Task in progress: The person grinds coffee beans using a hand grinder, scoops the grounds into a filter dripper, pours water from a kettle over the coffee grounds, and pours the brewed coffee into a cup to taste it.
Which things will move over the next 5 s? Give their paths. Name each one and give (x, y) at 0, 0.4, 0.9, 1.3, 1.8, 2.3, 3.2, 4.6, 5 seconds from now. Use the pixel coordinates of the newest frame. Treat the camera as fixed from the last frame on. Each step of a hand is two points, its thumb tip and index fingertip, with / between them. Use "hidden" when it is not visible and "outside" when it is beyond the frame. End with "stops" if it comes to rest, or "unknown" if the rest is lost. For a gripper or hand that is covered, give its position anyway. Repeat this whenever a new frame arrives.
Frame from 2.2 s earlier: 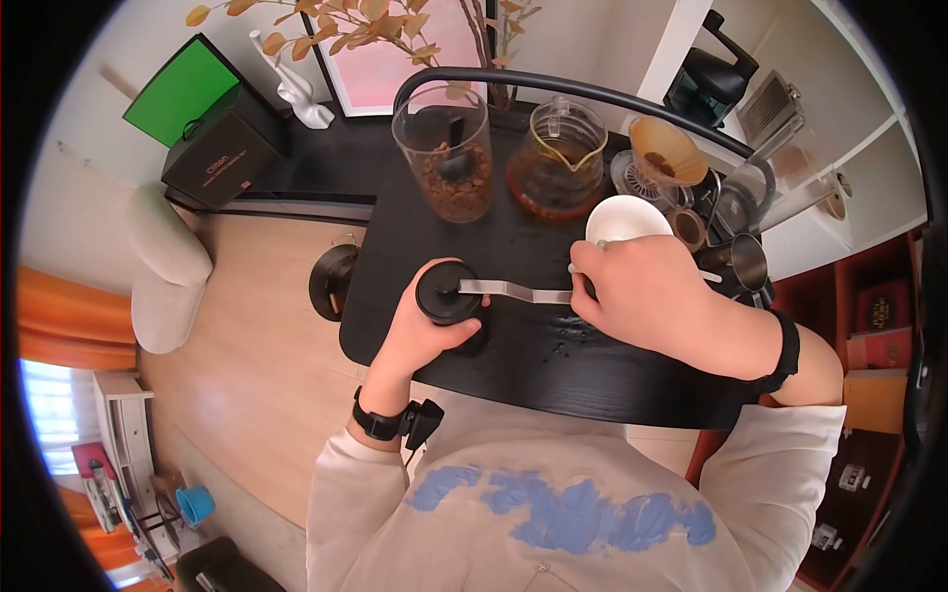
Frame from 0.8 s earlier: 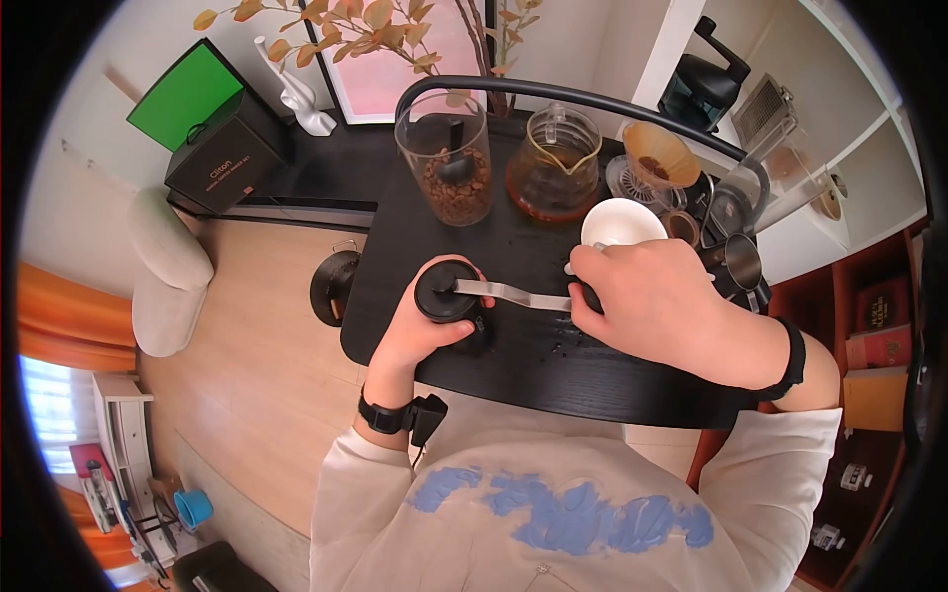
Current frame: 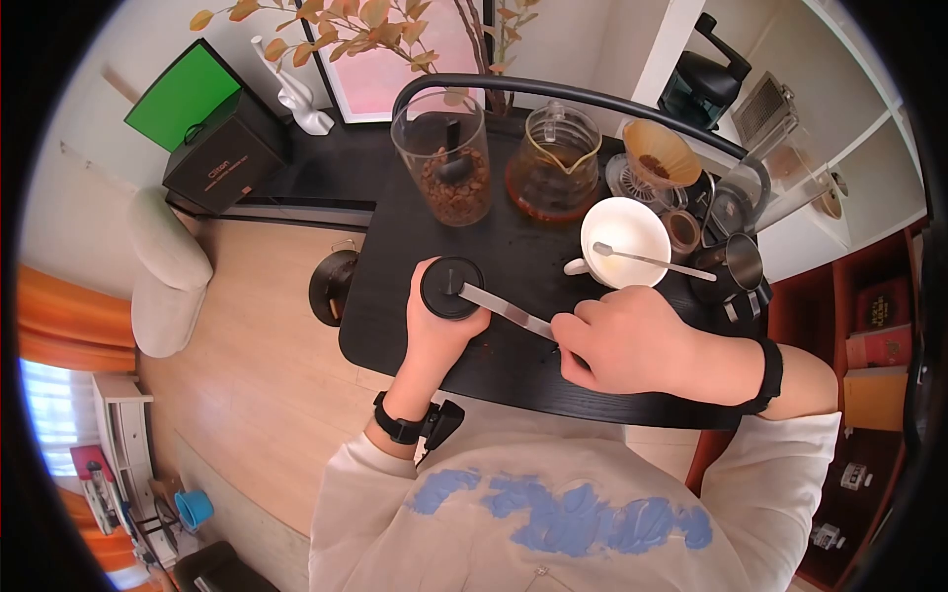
black hand coffee grinder: (452, 290) (461, 287) (477, 295) (472, 291) (447, 283) (461, 288) (367, 280) (401, 277) (400, 280)
left hand: (485, 303)/(456, 264) (501, 300)/(460, 262) (516, 306)/(472, 268) (497, 309)/(465, 261) (480, 312)/(469, 263) (464, 295)/(460, 244) (364, 275)/(352, 244) (408, 279)/(389, 242) (413, 286)/(396, 248)
right hand: (571, 345)/(584, 337) (512, 433)/(526, 419) (414, 424)/(396, 413) (442, 403)/(425, 392) (585, 322)/(563, 301) (544, 337)/(529, 293) (569, 360)/(558, 344) (690, 321)/(694, 298) (678, 276)/(702, 223)

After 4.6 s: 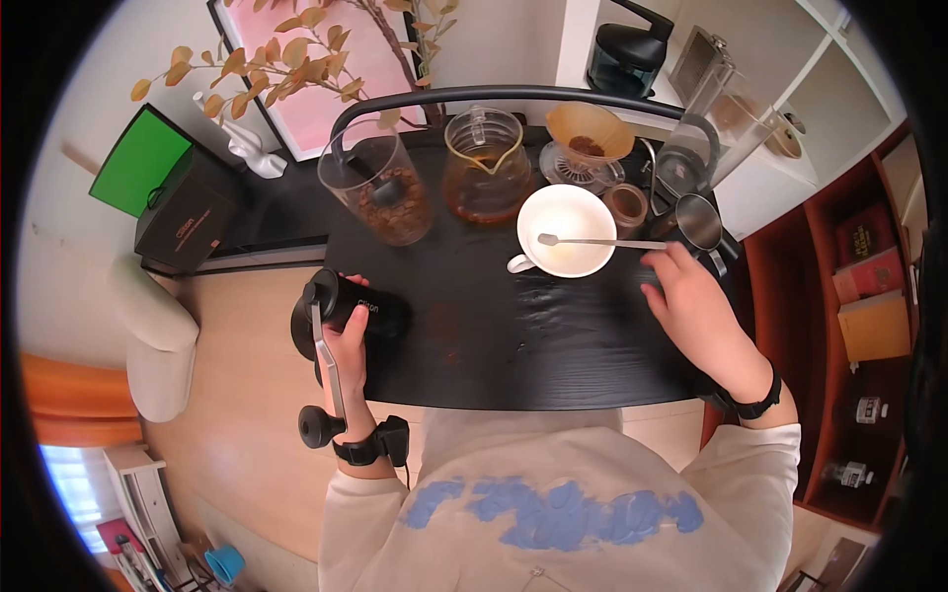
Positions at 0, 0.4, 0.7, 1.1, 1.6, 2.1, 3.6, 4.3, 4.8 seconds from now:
black hand coffee grinder: (355, 305) (355, 308) (354, 307) (350, 307) (345, 307) (330, 308) (467, 317) (459, 312) (440, 300)
small coffee grounds cup: (625, 206) (625, 206) (622, 201) (631, 231) (595, 331) (522, 335) hidden hidden hidden
right hand: (648, 293)/(647, 270) (629, 251)/(643, 192) (612, 225)/(631, 176) (619, 248)/(637, 205) (598, 357)/(602, 302) (541, 365)/(532, 310) (549, 348)/(533, 297) (483, 486)/(447, 495) (420, 455)/(412, 451)

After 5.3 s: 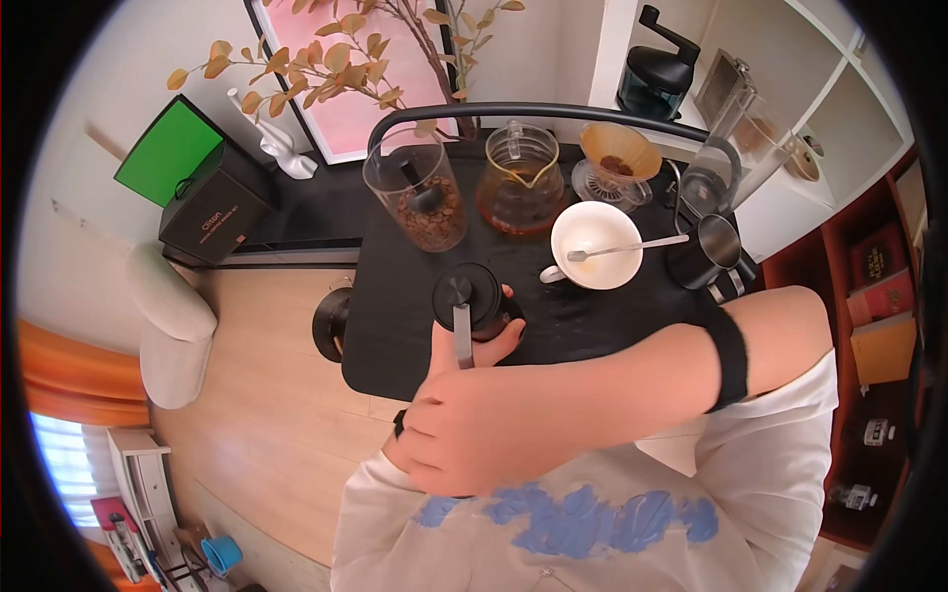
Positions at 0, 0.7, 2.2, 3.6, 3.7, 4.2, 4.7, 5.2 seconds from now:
black hand coffee grinder: (470, 300) (459, 301) (478, 296) (483, 295) (489, 288) (523, 331) (503, 332) (468, 305)
left hand: (515, 328)/(499, 292) (504, 326)/(477, 267) (522, 318)/(483, 270) (521, 318)/(491, 273) (528, 332)/(509, 287) (537, 360)/(532, 295) (515, 374)/(527, 309) (501, 324)/(463, 265)
right hand: (454, 464)/(456, 450) (622, 353)/(623, 337) (517, 458)/(527, 451) (347, 387)/(346, 375) (340, 342)/(341, 325) (394, 221)/(398, 211) (443, 196)/(449, 184) (531, 178)/(543, 169)

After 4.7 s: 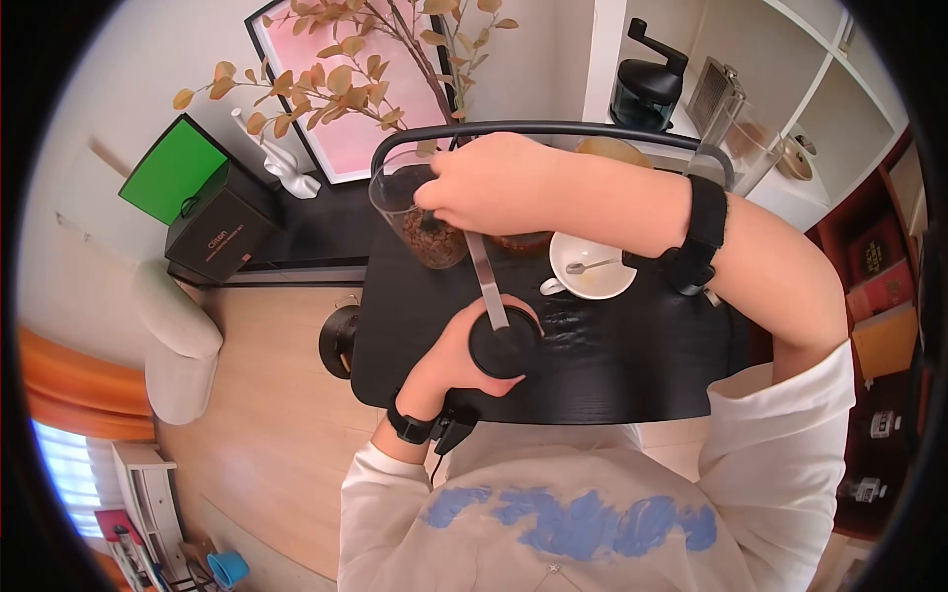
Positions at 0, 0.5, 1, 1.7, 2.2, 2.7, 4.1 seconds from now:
black hand coffee grinder: (505, 342) (471, 318) (458, 307) (457, 297) (486, 295) (488, 293) (481, 302)
left hand: (518, 382)/(528, 319) (504, 335)/(466, 280) (497, 326)/(461, 275) (495, 312)/(453, 266) (520, 305)/(467, 262) (534, 370)/(480, 313) (510, 355)/(486, 288)
right hand: (445, 215)/(451, 203) (528, 195)/(539, 186) (577, 233)/(587, 220) (583, 356)/(598, 339) (489, 454)/(503, 448) (368, 401)/(364, 387) (477, 329)/(471, 269)

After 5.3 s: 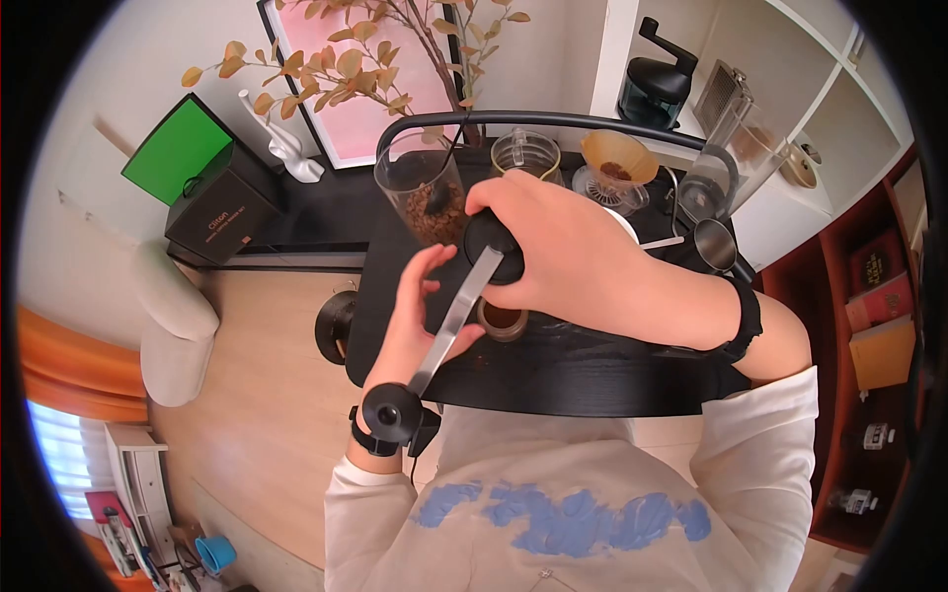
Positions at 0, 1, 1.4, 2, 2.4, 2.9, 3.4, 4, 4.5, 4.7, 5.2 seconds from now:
black hand coffee grinder: (493, 249) (466, 285) (460, 305) (434, 290) (426, 271) stops
black long-handled scoop: (446, 166) (446, 166) (446, 166) (446, 166) (446, 166) (446, 166) (433, 167) (586, 248) (610, 316) (604, 312) (590, 309)
left hand: (478, 333)/(438, 246) (502, 322)/(468, 249) (491, 332)/(461, 262) (441, 326)/(454, 263) (438, 305)/(440, 240) (433, 303)/(410, 247) (479, 343)/(454, 303) (514, 341)/(497, 289) (507, 341)/(502, 283) (496, 344)/(505, 291) (496, 331)/(518, 295)
right hand: (489, 285)/(483, 213) (470, 329)/(481, 258) (460, 345)/(492, 277) (541, 293)/(567, 271) (553, 290)/(574, 274) (524, 252)/(544, 223) (419, 144)/(441, 139) (650, 242)/(627, 230) (665, 297)/(648, 297) (660, 290)/(643, 293) (645, 289)/(628, 290)

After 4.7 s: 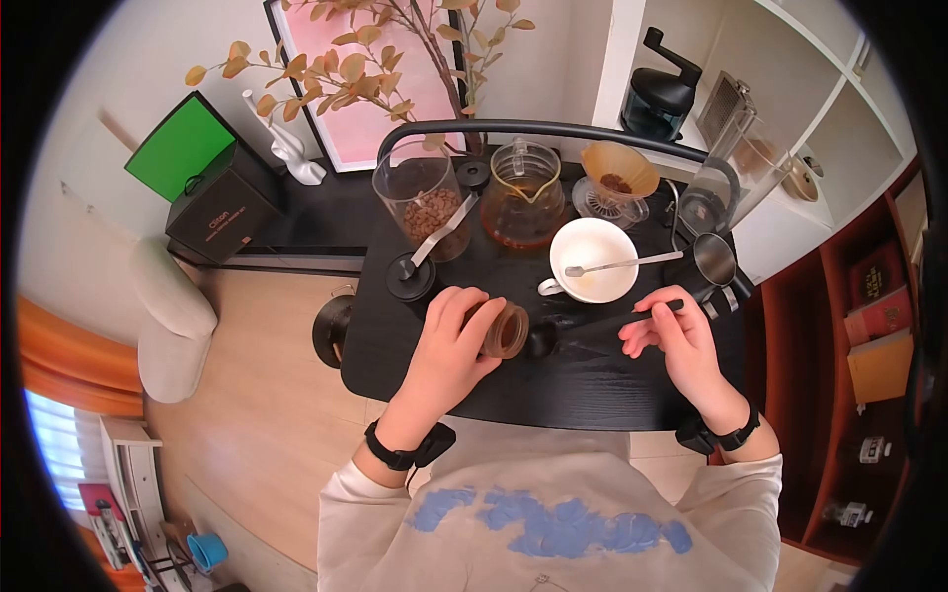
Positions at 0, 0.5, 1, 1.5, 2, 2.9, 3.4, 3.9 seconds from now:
small coffee grounds cup: (502, 330) (505, 327) (485, 335) (482, 347) (485, 340) (493, 321) stops
black long-handled scoop: (600, 326) (586, 322) (600, 308) (676, 180) (667, 199) (537, 197) (426, 195) (426, 195)
left hand: (490, 355)/(500, 302) (490, 342)/(513, 307) (493, 358)/(474, 304) (498, 371)/(476, 316) (500, 364)/(479, 311) (476, 350)/(459, 313) (416, 346)/(404, 327) (428, 351)/(427, 337)
right hand: (657, 305)/(639, 307) (641, 304)/(624, 304) (678, 291)/(657, 289) (717, 211)/(707, 194) (743, 222)/(724, 204) (604, 232)/(587, 212) (567, 156)/(557, 131) (712, 231)/(705, 227)

